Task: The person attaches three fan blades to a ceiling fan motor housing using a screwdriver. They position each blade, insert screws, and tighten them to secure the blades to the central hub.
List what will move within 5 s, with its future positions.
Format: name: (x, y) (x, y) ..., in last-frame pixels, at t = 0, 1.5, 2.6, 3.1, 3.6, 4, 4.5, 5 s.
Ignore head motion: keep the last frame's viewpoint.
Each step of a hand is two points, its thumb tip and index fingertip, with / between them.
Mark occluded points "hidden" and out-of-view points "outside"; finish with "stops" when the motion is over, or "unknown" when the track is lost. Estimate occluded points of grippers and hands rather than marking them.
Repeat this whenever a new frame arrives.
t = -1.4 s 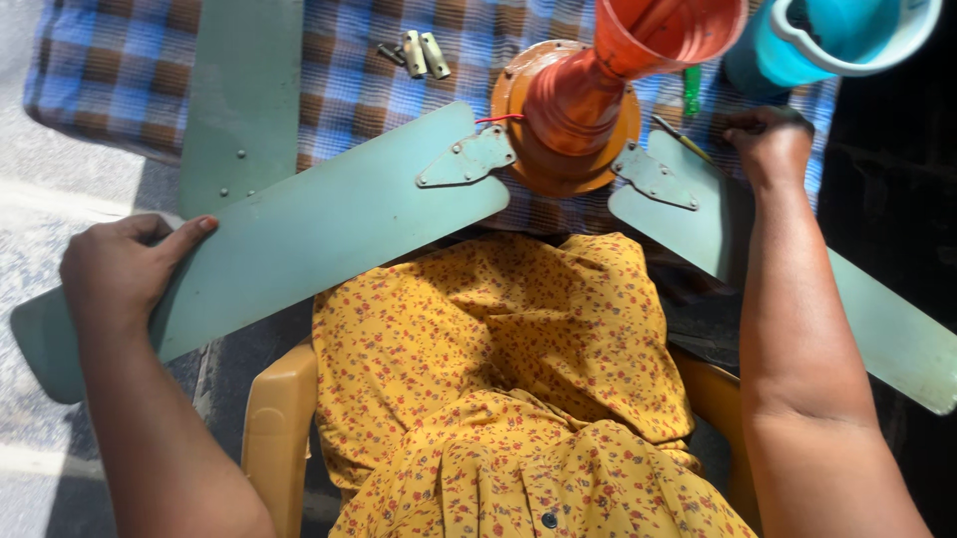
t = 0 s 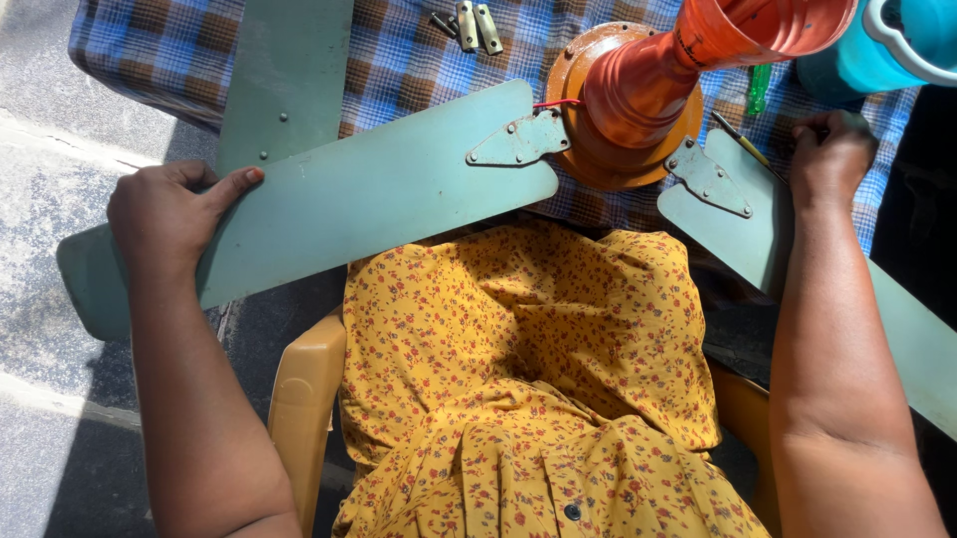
right hand: (807, 136)/(804, 135) (585, 143)/(589, 134) (556, 134)/(569, 131) (556, 133)/(556, 134) (563, 138)/(559, 132) (554, 136)/(559, 128) (562, 133)/(554, 125) (555, 140)/(558, 128)

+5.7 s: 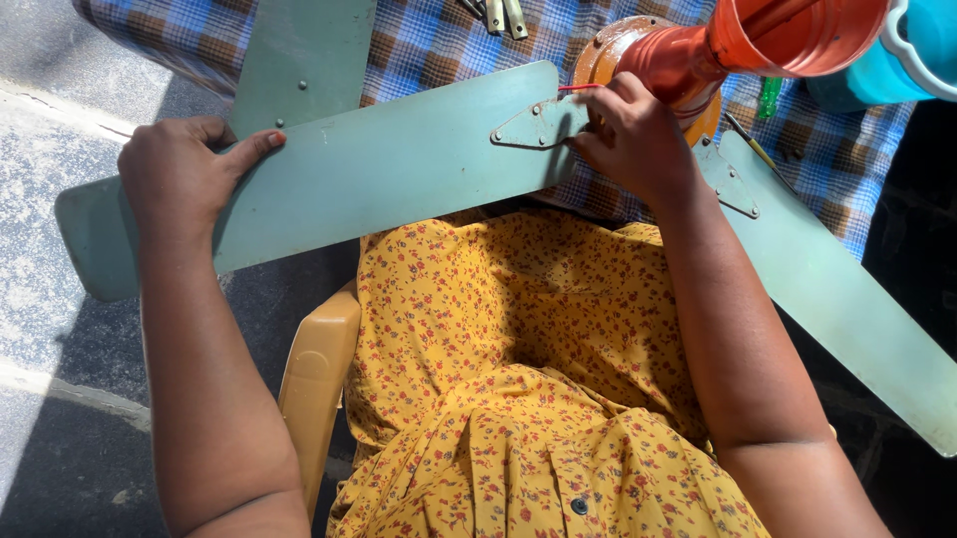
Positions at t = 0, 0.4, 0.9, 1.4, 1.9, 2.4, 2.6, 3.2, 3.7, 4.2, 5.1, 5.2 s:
small metal screw: hidden hidden hidden hidden hidden (772, 143) (632, 123) (574, 89) (571, 86) (573, 89) stops
right hand: (578, 138)/(588, 110) (584, 128)/(593, 118) (583, 138)/(598, 117) (653, 155)/(667, 145) (810, 148)/(816, 141) (780, 154)/(781, 135) (653, 141)/(652, 127) (587, 94)/(582, 88) (579, 91)/(589, 85) (581, 98)/(585, 89) (582, 100)/(575, 83) (586, 101)/(575, 89)

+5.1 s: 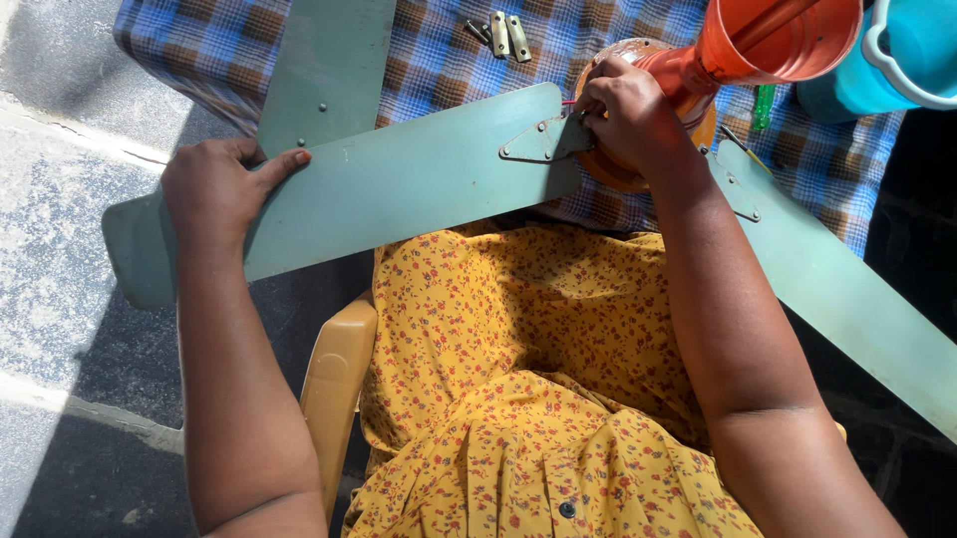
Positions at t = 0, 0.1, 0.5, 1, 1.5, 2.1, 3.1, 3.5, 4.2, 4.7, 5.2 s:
right hand: (586, 119)/(579, 103) (590, 119)/(579, 108) (578, 115)/(581, 106) (580, 114)/(586, 110) (585, 119)/(592, 105) (578, 111)/(594, 102) (585, 109)/(592, 105) (580, 107)/(593, 107) (577, 107)/(590, 88) (589, 135)/(604, 130) (786, 153)/(793, 145)

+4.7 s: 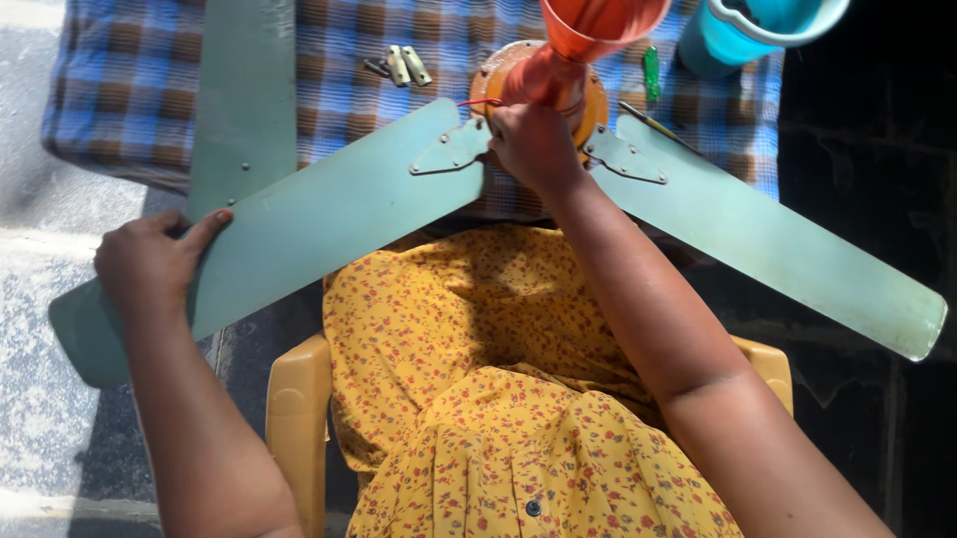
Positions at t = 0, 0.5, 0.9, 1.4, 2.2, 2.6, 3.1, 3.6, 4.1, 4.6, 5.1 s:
thin yellow-sleeved screwdriver shaft: (656, 127) (656, 127) (689, 97) (568, 151) (508, 88) (506, 91) (498, 94) (488, 99) (496, 97) (500, 112) (497, 91)
small metal screw: hidden (494, 145) (494, 145) (494, 145) (494, 145) (489, 144) (485, 144) (481, 148) (482, 142) (479, 152) (472, 150)
right hand: (487, 141)/(499, 134) (672, 122)/(678, 113) (693, 106)/(701, 99) (578, 143)/(575, 126) (505, 102)/(506, 90) (502, 101)/(509, 89) (492, 107)/(494, 92) (476, 115)/(487, 100) (479, 110)/(496, 99) (484, 113)/(501, 115) (492, 95)/(495, 91)

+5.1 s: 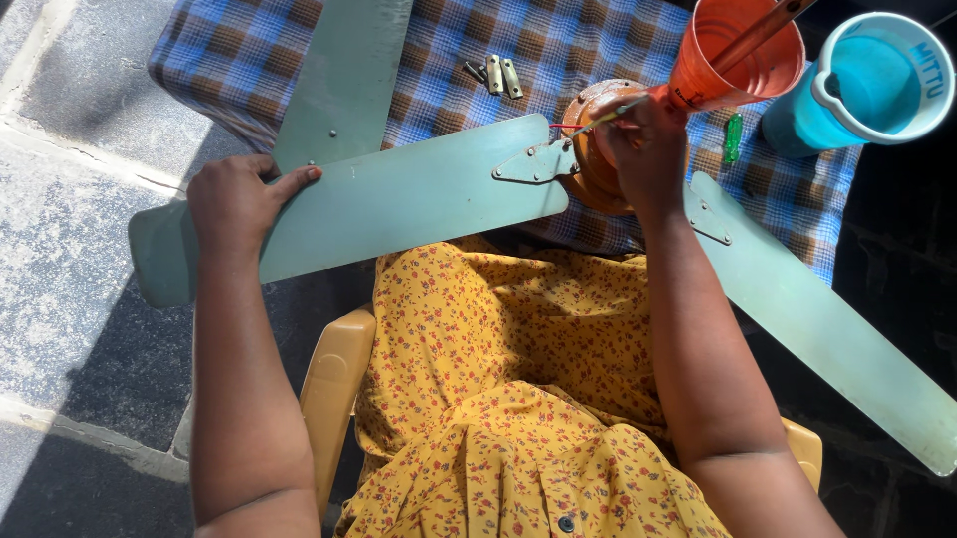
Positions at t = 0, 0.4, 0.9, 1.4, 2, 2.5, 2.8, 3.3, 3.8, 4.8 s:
pale green fan blade with metal bracket: (353, 206) (354, 206) (352, 206) (353, 204) (353, 205) (350, 202) (353, 204) (373, 198) (365, 203) (358, 202)
thin yellow-sleeved screwdriver shaft: (606, 118) (595, 120) (596, 111) (606, 101) (599, 109) (594, 111) (586, 114) (598, 106) (601, 113) (612, 129)
left hand: (321, 174)/(279, 175) (320, 177)/(278, 177) (319, 176)/(278, 175) (320, 175)/(277, 173) (319, 175)/(275, 172) (317, 172)/(273, 175) (319, 173)/(277, 171) (331, 167)/(285, 172) (358, 172)/(307, 165) (424, 168)/(380, 147)
right hand: (603, 121)/(608, 117) (597, 120)/(591, 114) (590, 118)/(600, 114) (597, 113)/(598, 98) (589, 115)/(597, 116) (579, 117)/(591, 115) (584, 119)/(588, 108) (604, 112)/(609, 100) (597, 102)/(608, 106) (616, 131)/(618, 121)

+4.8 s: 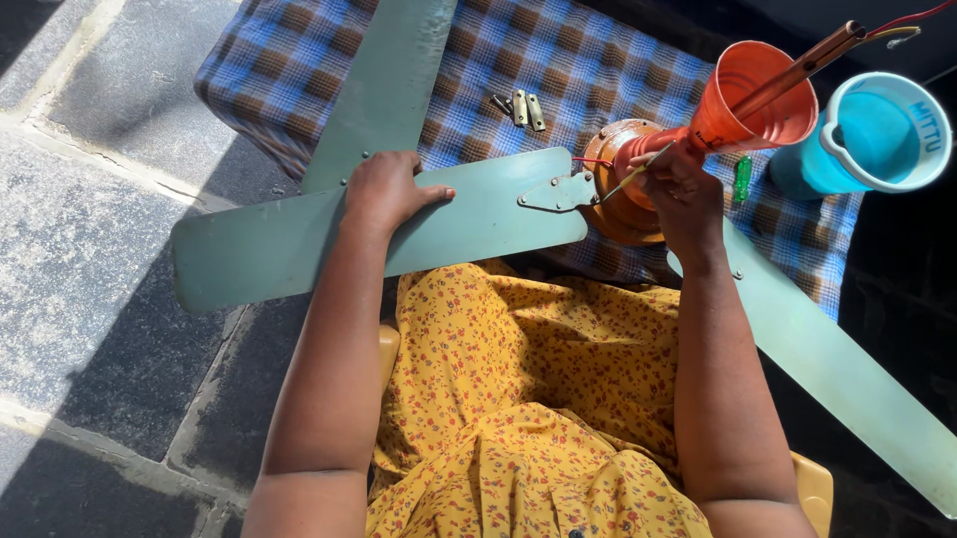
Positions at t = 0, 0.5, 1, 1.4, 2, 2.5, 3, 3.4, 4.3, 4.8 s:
right hand: (639, 176)/(642, 167) (629, 176)/(630, 174) (627, 179)/(628, 175) (620, 174)/(637, 176) (614, 178)/(633, 184) (620, 182)/(633, 180) (623, 182)/(630, 177) (622, 177)/(636, 183) (630, 181)/(637, 175) (632, 177)/(642, 173)

